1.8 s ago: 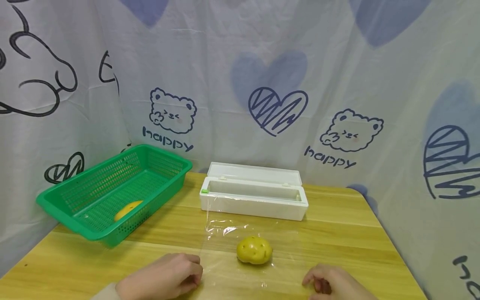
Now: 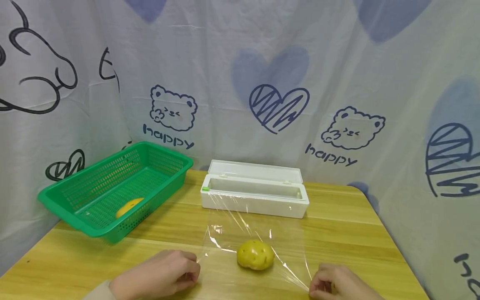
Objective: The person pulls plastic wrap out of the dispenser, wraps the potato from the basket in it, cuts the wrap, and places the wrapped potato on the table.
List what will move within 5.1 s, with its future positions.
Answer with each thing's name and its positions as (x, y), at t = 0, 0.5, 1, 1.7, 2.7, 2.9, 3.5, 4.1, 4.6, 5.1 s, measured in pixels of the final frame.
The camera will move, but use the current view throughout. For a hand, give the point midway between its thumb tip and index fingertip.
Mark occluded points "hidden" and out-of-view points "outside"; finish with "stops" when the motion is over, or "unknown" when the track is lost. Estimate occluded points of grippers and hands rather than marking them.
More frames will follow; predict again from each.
clear plastic wrap sheet: (255, 246) (255, 242) (255, 237) (255, 237) (256, 235) (256, 235) (256, 232) stops
left hand: (194, 276) (197, 265) (203, 244) (207, 244) (253, 249) (254, 249) (253, 247) (252, 248) (248, 246) (247, 249)
right hand: (305, 285) (305, 273) (302, 250) (300, 254) (301, 251) (283, 251) (260, 253) (261, 254) (261, 248) (262, 243)

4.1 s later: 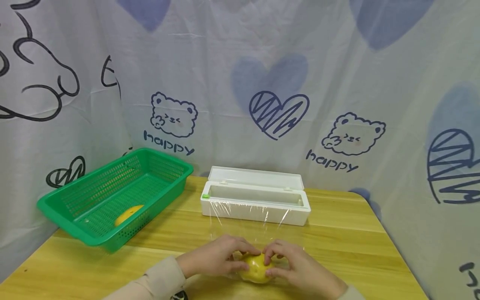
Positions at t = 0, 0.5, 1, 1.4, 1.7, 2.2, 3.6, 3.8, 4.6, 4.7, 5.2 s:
yellow potato: (257, 268) (257, 264) (257, 261) (258, 256) (258, 252) (257, 247) (258, 234) (258, 232) stops
clear plastic wrap sheet: (257, 239) (256, 237) (257, 236) (258, 235) (258, 233) (258, 230) (260, 224) stops
left hand: (253, 255) (248, 254) (247, 257) (250, 249) (250, 245) (251, 240) (251, 230) (251, 230) (250, 228) (249, 228) (245, 221)
right hand: (262, 262) (261, 256) (262, 250) (263, 243) (265, 238) (260, 242) (262, 230) (261, 228) (260, 224) stops

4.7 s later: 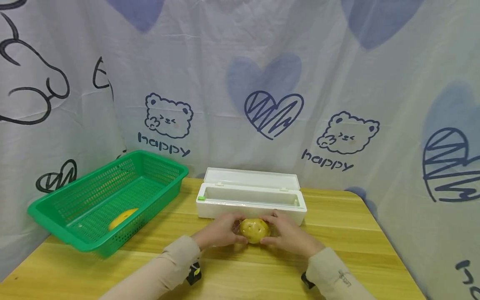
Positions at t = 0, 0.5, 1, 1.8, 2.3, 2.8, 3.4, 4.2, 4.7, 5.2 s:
clear plastic wrap sheet: (253, 225) (254, 224) (254, 222) (254, 222) (254, 224) (252, 225) (224, 230) stops
left hand: (246, 229) (242, 222) (246, 222) (245, 221) (247, 221) (238, 215) (206, 193) stops
right hand: (257, 225) (258, 224) (257, 222) (258, 220) (259, 221) (257, 220) (241, 207) (211, 193) (203, 195) (204, 197)

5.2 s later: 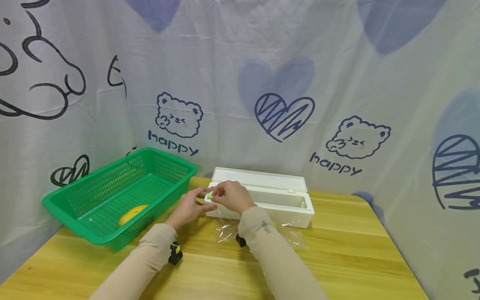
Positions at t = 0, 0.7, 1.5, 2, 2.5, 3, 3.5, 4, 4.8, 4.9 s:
green slide cutter: (209, 197) (213, 197) (214, 197) (216, 198) (223, 199) (225, 199) (227, 199) hidden hidden hidden
right hand: (212, 196) (216, 197) (217, 197) (218, 197) (225, 198) stops

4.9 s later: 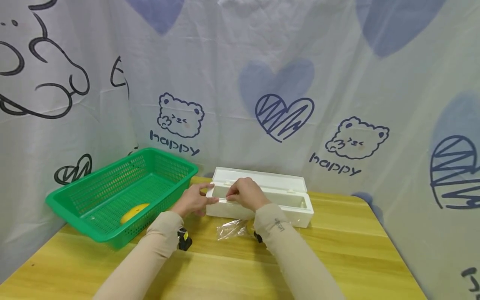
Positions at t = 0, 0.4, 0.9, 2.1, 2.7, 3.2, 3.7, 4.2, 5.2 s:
clear plastic wrap sheet: (236, 228) (236, 228) (236, 228) (236, 228) (236, 228) (236, 228) (236, 228) (270, 228) (269, 231)
green slide cutter: hidden hidden hidden (297, 206) (306, 207) stops
left hand: (215, 190) (214, 190) (215, 190) (216, 190) (216, 190) (216, 190) (212, 184) (250, 221) (253, 228)
right hand: (226, 196) (236, 197) (256, 200) (291, 205) (299, 206) (301, 205) (289, 212) (268, 227) (266, 230)

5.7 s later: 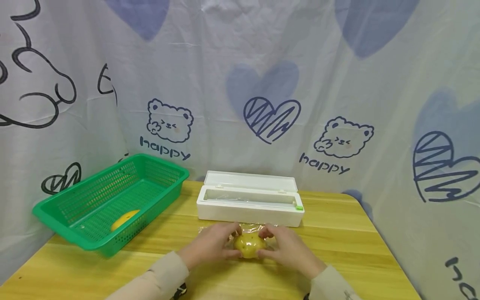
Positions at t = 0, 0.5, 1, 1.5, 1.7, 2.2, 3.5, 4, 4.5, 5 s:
yellow potato: (249, 244) (247, 251) (246, 254) (248, 254) (248, 250) (246, 243) (246, 244) (250, 246) (248, 253) (249, 251)
clear plastic wrap sheet: (249, 239) (247, 248) (246, 253) (248, 253) (248, 250) (246, 243) (246, 244) (252, 248) (247, 260) (247, 259)
left hand: (240, 240) (238, 246) (237, 245) (237, 245) (238, 238) (238, 232) (239, 232) (242, 235) (244, 235) (239, 256)
right hand: (254, 240) (253, 246) (254, 243) (256, 239) (257, 236) (251, 231) (254, 229) (257, 237) (258, 252) (257, 277)

